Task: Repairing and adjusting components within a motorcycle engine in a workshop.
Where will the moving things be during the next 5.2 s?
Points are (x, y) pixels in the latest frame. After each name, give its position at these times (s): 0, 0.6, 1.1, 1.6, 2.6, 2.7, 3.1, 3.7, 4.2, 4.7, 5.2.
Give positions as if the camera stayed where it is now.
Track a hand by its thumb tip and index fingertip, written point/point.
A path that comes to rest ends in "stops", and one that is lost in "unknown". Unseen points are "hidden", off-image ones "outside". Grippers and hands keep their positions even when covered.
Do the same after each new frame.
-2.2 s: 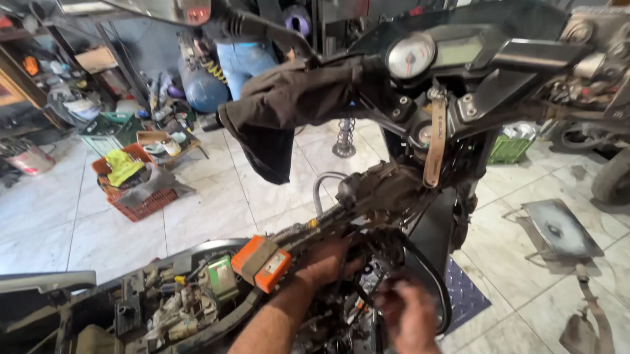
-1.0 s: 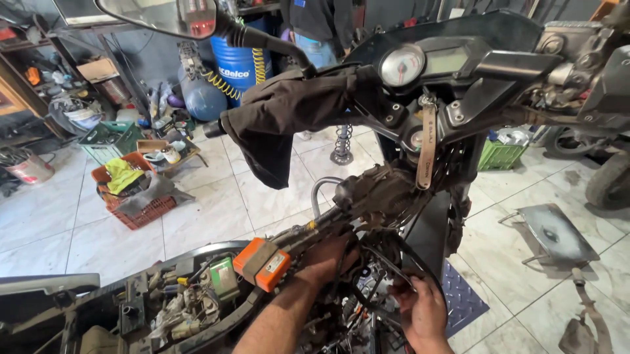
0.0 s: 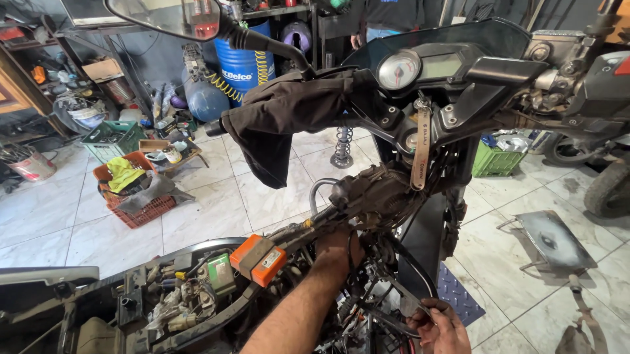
left hand: (360, 252)/(351, 232) (367, 251)/(356, 227) (359, 247)/(352, 237) (362, 246)/(352, 225) (356, 254)/(350, 241) (344, 254)/(341, 242) (352, 255)/(347, 229) (348, 254)/(347, 227) (354, 250)/(347, 230) (354, 259)/(345, 228) (344, 257)/(343, 232)

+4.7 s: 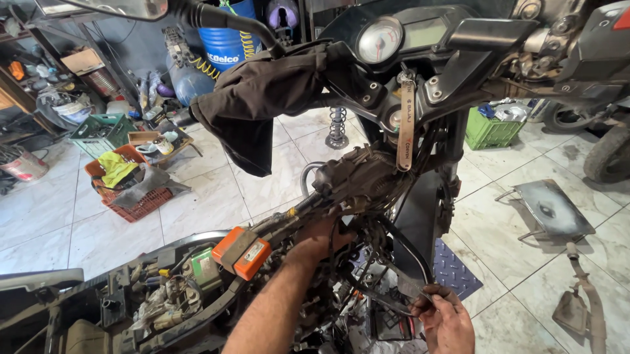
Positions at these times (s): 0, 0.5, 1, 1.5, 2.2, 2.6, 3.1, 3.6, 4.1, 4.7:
silver wrench: (408, 280) (407, 277) (403, 276) (398, 281) (343, 234) (324, 235) (338, 225) (356, 220) (429, 289) (547, 346)
left hand: (352, 239)/(342, 208) (342, 237)/(341, 212) (351, 227)/(339, 209) (354, 226)/(353, 211) (321, 245)/(307, 215) (319, 235)/(318, 211) (329, 238)/(322, 213) (325, 239)/(319, 217) (300, 223)/(290, 208) (252, 267)/(248, 259)
right hand: (436, 297)/(427, 290) (437, 294)/(428, 287) (432, 292)/(423, 285) (426, 293)/(417, 287) (356, 245)/(348, 234) (328, 245)/(323, 236) (359, 236)/(353, 232) (371, 220)/(363, 219) (461, 309)/(450, 306) outside

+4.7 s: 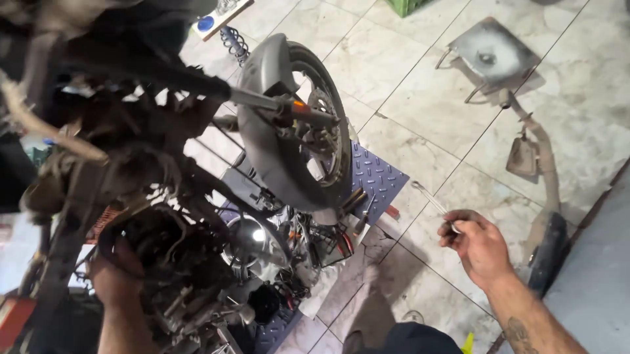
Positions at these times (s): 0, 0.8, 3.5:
silver wrench: (435, 204) (385, 135) hidden
left hand: (124, 240)/(119, 232) outside unknown
right hand: (461, 223)/(451, 219) (417, 115)/(399, 126) outside/(5, 314)

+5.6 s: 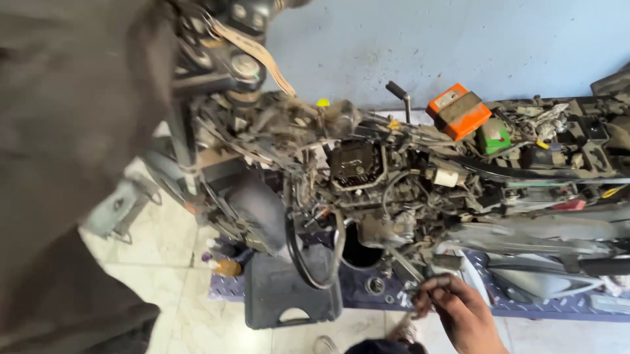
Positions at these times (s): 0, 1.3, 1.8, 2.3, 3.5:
silver wrench: (407, 265) (366, 202) (339, 207) (358, 201) (376, 182)
left hand: (358, 323)/(359, 298) (355, 193)/(354, 176) (353, 193)/(353, 175) (352, 189)/(352, 167) (352, 185)/(350, 167)
right hand: (441, 296)/(427, 290) (381, 229)/(372, 226) (329, 246)/(322, 233) (363, 233)/(355, 226) (403, 208)/(390, 208)

